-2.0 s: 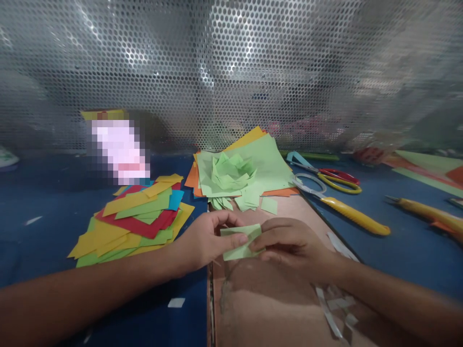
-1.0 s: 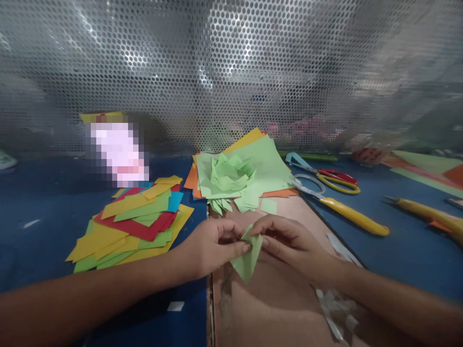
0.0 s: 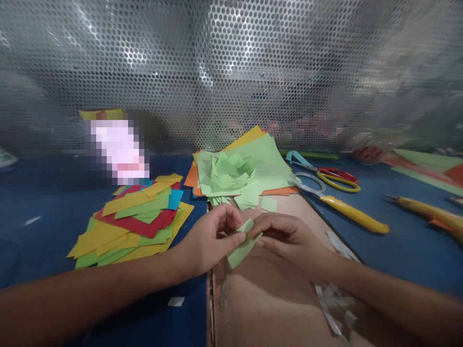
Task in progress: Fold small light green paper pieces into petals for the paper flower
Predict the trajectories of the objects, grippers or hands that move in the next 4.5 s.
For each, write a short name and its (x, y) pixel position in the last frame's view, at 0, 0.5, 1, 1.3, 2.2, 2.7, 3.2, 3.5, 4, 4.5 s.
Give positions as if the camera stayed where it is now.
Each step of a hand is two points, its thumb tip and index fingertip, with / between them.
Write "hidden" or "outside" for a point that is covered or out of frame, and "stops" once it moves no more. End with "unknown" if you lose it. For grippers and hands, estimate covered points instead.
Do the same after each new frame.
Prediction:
small light green paper piece: (244, 245) (247, 248) (249, 250) (249, 240) (253, 242) (254, 241) (253, 244) (252, 243) (253, 250) (253, 249)
left hand: (248, 235)/(238, 227) (257, 247)/(243, 240) (254, 249)/(244, 248) (251, 241)/(240, 240) (254, 249)/(240, 234) (254, 248)/(245, 236) (256, 245)/(241, 237) (252, 240)/(237, 232) stops
right hand: (255, 240)/(251, 239) (254, 242)/(259, 245) (254, 237)/(264, 235) (257, 243)/(255, 233) (253, 241)/(257, 251) (253, 238)/(259, 249) (252, 242)/(260, 250) (251, 240)/(263, 249) (254, 230)/(262, 246) (255, 229)/(269, 244)

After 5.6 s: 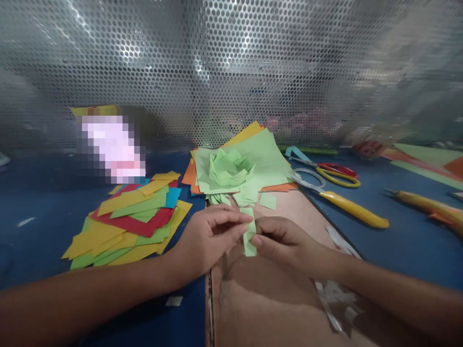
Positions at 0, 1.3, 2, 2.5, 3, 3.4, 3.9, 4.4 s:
small light green paper piece: (249, 232) (250, 230) (256, 240) (252, 243) (250, 234) (249, 252) (246, 244) (235, 216)
left hand: (246, 227)/(254, 221) (249, 235)/(252, 213) (253, 239)/(253, 240) (249, 239)/(248, 243) (249, 230)/(246, 234) (255, 243)/(250, 238) (250, 231)/(239, 237) (234, 202)/(224, 209)
right hand: (251, 238)/(265, 252) (252, 233)/(263, 254) (258, 227)/(263, 236) (258, 226)/(266, 241) (254, 234)/(257, 248) (249, 246)/(263, 261) (251, 243)/(262, 261) (264, 225)/(267, 234)

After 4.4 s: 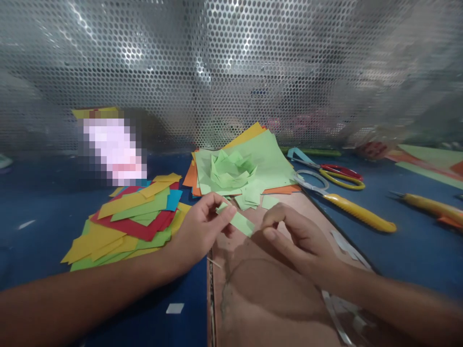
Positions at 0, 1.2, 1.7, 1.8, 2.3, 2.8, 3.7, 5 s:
small light green paper piece: (237, 220) (251, 239) (259, 242) stops
left hand: (236, 205)/(226, 212) (248, 230)/(247, 220) (246, 250)/(255, 238) (248, 255)/(256, 245) (248, 251)/(255, 245) (247, 252)/(253, 247) stops
right hand: (268, 230)/(270, 239) (260, 228)/(250, 215) (258, 228)/(247, 215) (258, 229)/(245, 214) (255, 224)/(246, 217) (255, 226)/(248, 227) (256, 227)/(249, 231) (263, 228)/(253, 234)

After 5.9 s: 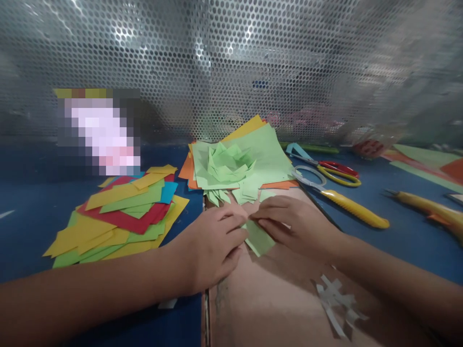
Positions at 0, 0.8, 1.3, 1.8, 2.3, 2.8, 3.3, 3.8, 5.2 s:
right hand: (263, 220)/(252, 224) (255, 224)/(249, 227) (262, 226)/(252, 227) (256, 226)/(251, 230) (262, 219)/(257, 227) (255, 224)/(254, 228) (256, 225)/(252, 230) (253, 226)/(250, 229) (258, 232)/(253, 234)

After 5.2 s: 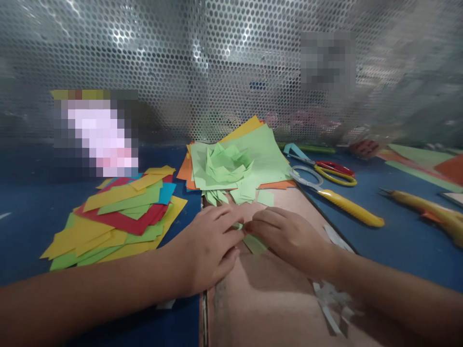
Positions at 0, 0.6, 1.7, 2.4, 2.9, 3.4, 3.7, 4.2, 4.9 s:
left hand: (240, 247)/(248, 241) (239, 248)/(250, 241) (237, 246)/(247, 228) (238, 247)/(247, 226) (236, 248)/(249, 224) (237, 246)/(244, 226) (237, 247)/(244, 226) (236, 248)/(245, 225) (236, 247)/(243, 221)
right hand: (256, 231)/(251, 233) (253, 220)/(253, 225) (253, 224)/(250, 229) (258, 226)/(250, 230) (257, 224)/(250, 230) (259, 226)/(250, 232) (260, 225)/(251, 232) (264, 227)/(260, 237) (264, 228)/(259, 237)

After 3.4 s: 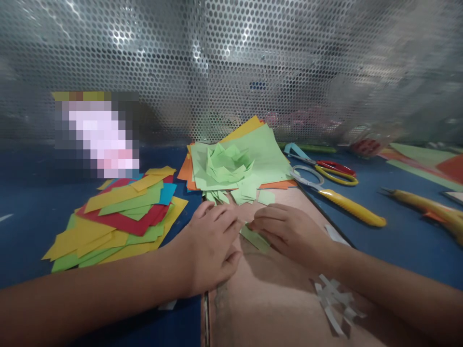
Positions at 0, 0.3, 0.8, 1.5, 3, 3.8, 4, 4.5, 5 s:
left hand: (238, 247)/(245, 227) (238, 247)/(245, 226) (237, 249)/(246, 226) (237, 248)/(244, 221) (240, 260)/(256, 241) (239, 263)/(256, 248) (240, 264)/(257, 247) (239, 264)/(257, 251) (239, 264)/(256, 252)
right hand: (259, 226)/(251, 232) (261, 225)/(252, 233) (265, 228)/(261, 238) (265, 229)/(260, 237) (263, 232)/(250, 229) (273, 233)/(257, 237) (273, 233)/(257, 235) stops

